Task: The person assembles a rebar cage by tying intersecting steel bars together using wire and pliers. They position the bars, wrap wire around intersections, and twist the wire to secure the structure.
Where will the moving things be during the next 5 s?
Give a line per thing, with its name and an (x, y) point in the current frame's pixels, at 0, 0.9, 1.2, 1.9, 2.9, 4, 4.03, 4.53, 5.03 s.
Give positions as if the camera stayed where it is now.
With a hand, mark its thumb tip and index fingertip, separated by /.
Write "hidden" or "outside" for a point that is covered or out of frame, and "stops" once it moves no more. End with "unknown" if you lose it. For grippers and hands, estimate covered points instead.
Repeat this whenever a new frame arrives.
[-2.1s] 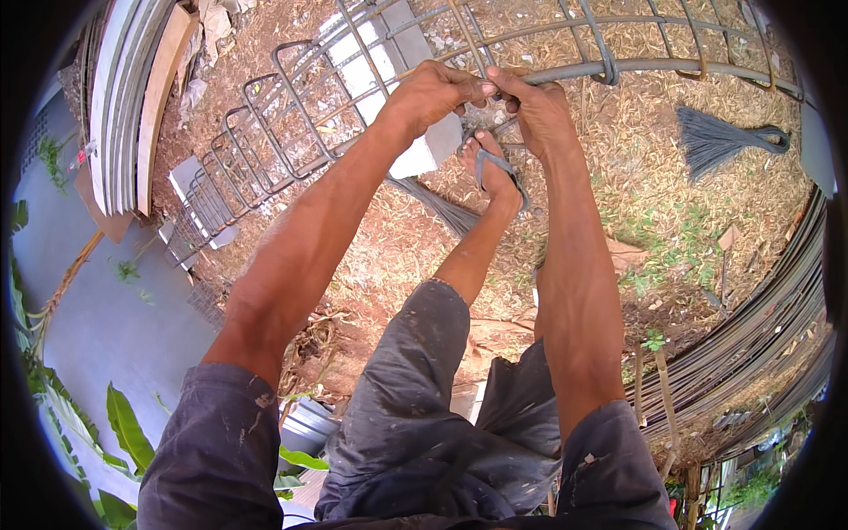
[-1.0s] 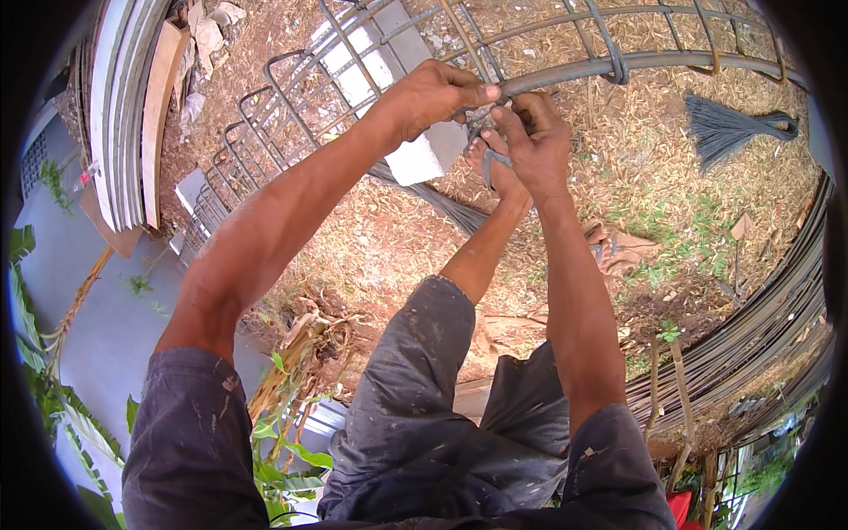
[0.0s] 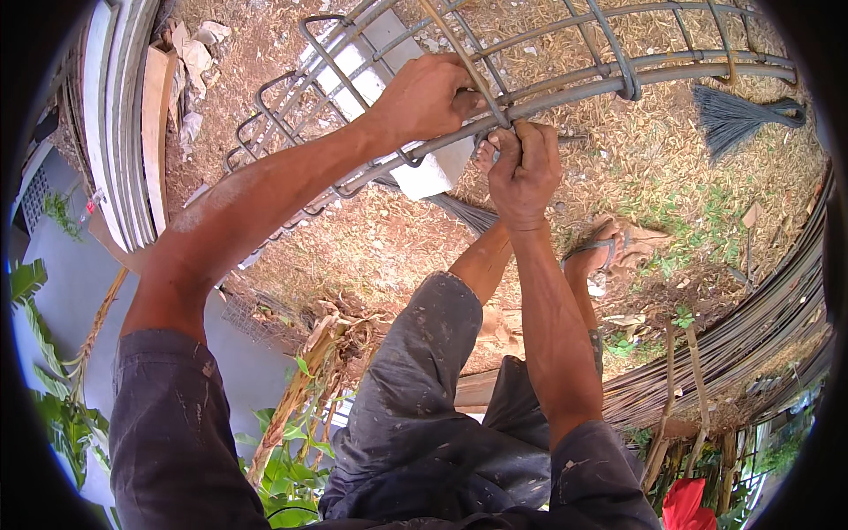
steel tying pliers: (567, 138) (567, 138) (567, 138) (567, 138) (567, 138) (567, 138) (567, 138) (531, 137) (510, 215)
piece of thin tie wire: (510, 126) (507, 130) (510, 131) (512, 136) (501, 164) (522, 248) (519, 248) (531, 263) (531, 253)
left hand: (470, 91)/(471, 87) (484, 121)/(489, 110) (477, 129)/(483, 116) (491, 141)/(504, 129) (514, 117)/(496, 136) (517, 123)/(497, 141) (519, 123)/(496, 141) (524, 114)/(498, 131) (521, 113)/(505, 119)
right hand: (504, 132)/(513, 121) (513, 140)/(517, 134) (513, 138)/(517, 133) (506, 142)/(516, 130) (515, 145)/(508, 147) (535, 175)/(541, 167) (533, 169)/(535, 155) (555, 155)/(549, 137) (579, 245)/(573, 180)

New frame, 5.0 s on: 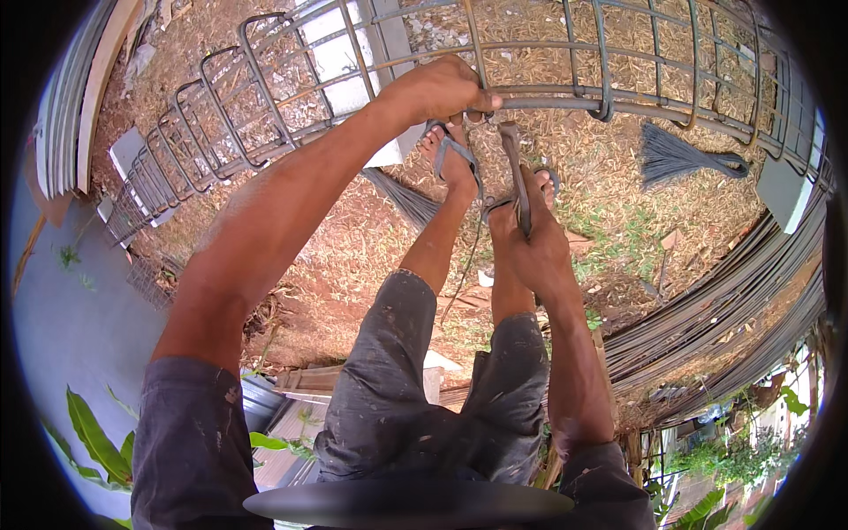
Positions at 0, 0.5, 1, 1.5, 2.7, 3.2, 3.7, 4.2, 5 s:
steel tying pliers: (518, 179) (480, 147) (469, 142) (346, 110) (427, 161) (495, 160) (534, 165) (528, 119) (511, 190)
piece of thin tie wire: (477, 232) (478, 201) (473, 198) hidden hidden hidden hidden hidden hidden
left hand: (498, 106)/(479, 108) (507, 112)/(477, 116) (510, 114)/(480, 119) (504, 81)/(496, 112) (513, 129)/(528, 144) (544, 116)/(550, 128) (564, 127)/(566, 136) (529, 109)/(539, 122) (551, 147)/(560, 155)
right hand: (522, 231)/(526, 175) (513, 238)/(534, 182) (503, 216)/(525, 203) (514, 107)/(502, 111) (521, 201)/(476, 231) (587, 262)/(595, 173) (605, 238)/(630, 190) (610, 207)/(611, 142) (546, 232)/(539, 266)

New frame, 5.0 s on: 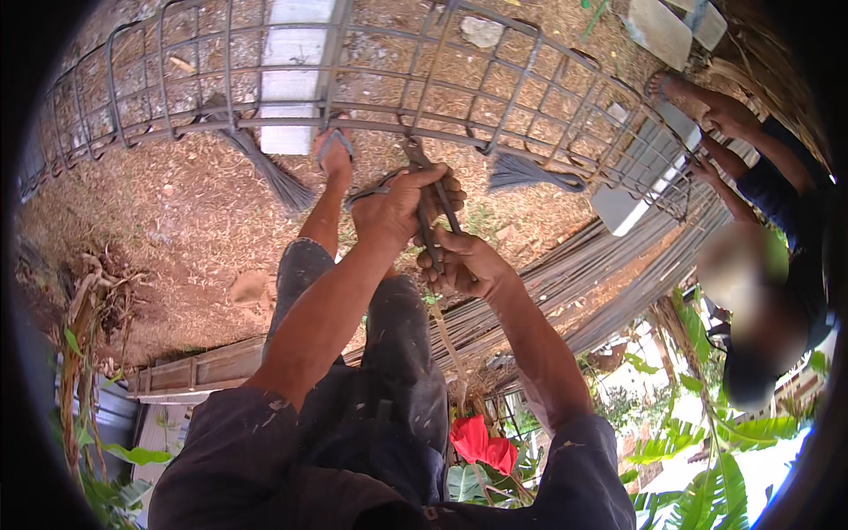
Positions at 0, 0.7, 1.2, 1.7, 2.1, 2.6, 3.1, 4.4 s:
steel tying pliers: (432, 201) (425, 169) (404, 202) (385, 234) (291, 133) (288, 94) stops
piece of thin tie wire: hidden hidden hidden (305, 247) (285, 236) (252, 213) (294, 184) (195, 119)
left hand: (439, 165)/(441, 170) (446, 158)/(432, 179) (391, 199)/(387, 196) (297, 227)/(310, 226) (281, 227)/(294, 231) (222, 198)/(245, 195) (269, 155)/(276, 169) outside/(188, 25)
right hand: (434, 226)/(423, 248) (429, 235)/(442, 237) (389, 272)/(401, 259) (375, 253)/(379, 235) (292, 167)/(317, 136) (270, 214)/(267, 202) (313, 204)/(304, 186) (201, 121)/(203, 112)

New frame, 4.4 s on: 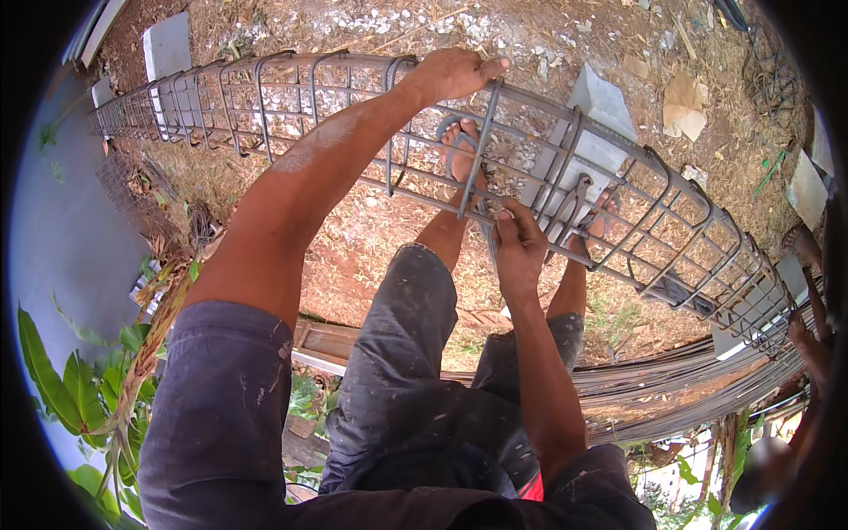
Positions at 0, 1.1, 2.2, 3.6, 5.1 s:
piece of thin tie wire: (493, 207) (499, 109) (492, 105) (486, 102) (505, 93)
left hand: (510, 69)/(475, 78) (499, 102)/(498, 86) (488, 98)/(493, 90) (492, 86)/(486, 69) (494, 86)/(492, 67)
right hand: (503, 215)/(501, 202) (502, 118)/(502, 105) (484, 112)/(489, 110) (485, 115)/(489, 115) (520, 95)/(525, 99)

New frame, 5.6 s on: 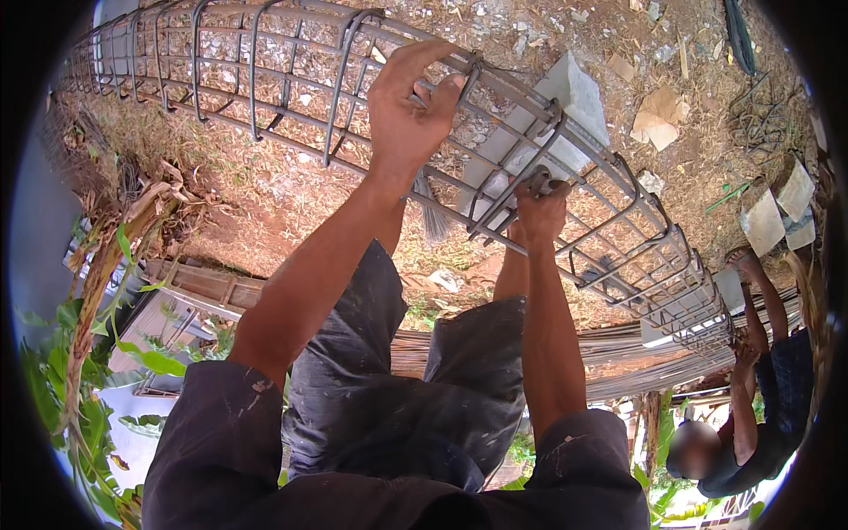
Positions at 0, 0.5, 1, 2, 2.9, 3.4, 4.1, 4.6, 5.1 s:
steel tying pliers: (533, 189) (582, 216) (546, 18) (567, 24) (568, 24) (580, 28) (563, 19) (559, 13) (576, 66)
piece of thin tie wire: (490, 68) (491, 70) (543, 73) (542, 73) (561, 78) (563, 79) (570, 83) (563, 77) (549, 85)
left hand: (457, 77)/(453, 53) (486, 83)/(484, 76) (519, 92)/(510, 87) (536, 97)/(531, 89) (538, 99)/(532, 88) (540, 99)/(533, 91) (538, 101)/(533, 91) (538, 94)/(533, 84) (539, 104)/(526, 78)
right hand: (521, 182)/(550, 186) (608, 192)/(625, 163) (617, 50)/(561, 18) (615, 12)/(578, 29) (605, 29)/(612, 23) (611, 25)/(614, 30) (605, 33)/(626, 22) (623, 36)/(634, 28) (623, 100)/(650, 104)

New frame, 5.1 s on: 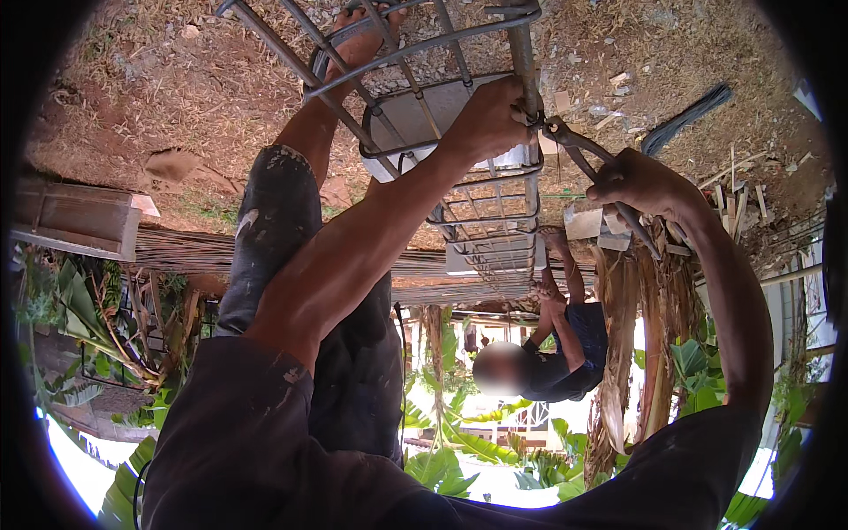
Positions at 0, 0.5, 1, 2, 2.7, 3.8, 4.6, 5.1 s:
steel tying pliers: (596, 172) (587, 206) (538, 210) (542, 212) (519, 205) (539, 220) (571, 211) (606, 175)
piece of thin tie wire: (551, 138) (540, 133) (528, 129) hidden hidden hidden hidden hidden
left hand: (535, 144)/(535, 113) (532, 138)/(535, 110) (515, 140)/(529, 113) (467, 141)/(506, 100) (490, 121)/(522, 95) (550, 221)/(560, 213) (581, 213)/(606, 205) (607, 192)/(622, 172)
right hand: (598, 200)/(607, 208) (574, 195)/(571, 216) (523, 202)/(512, 211) (531, 227)/(515, 244) (507, 208)/(488, 227) (535, 233)/(525, 231) (581, 229)/(566, 237) (617, 217)/(647, 166)

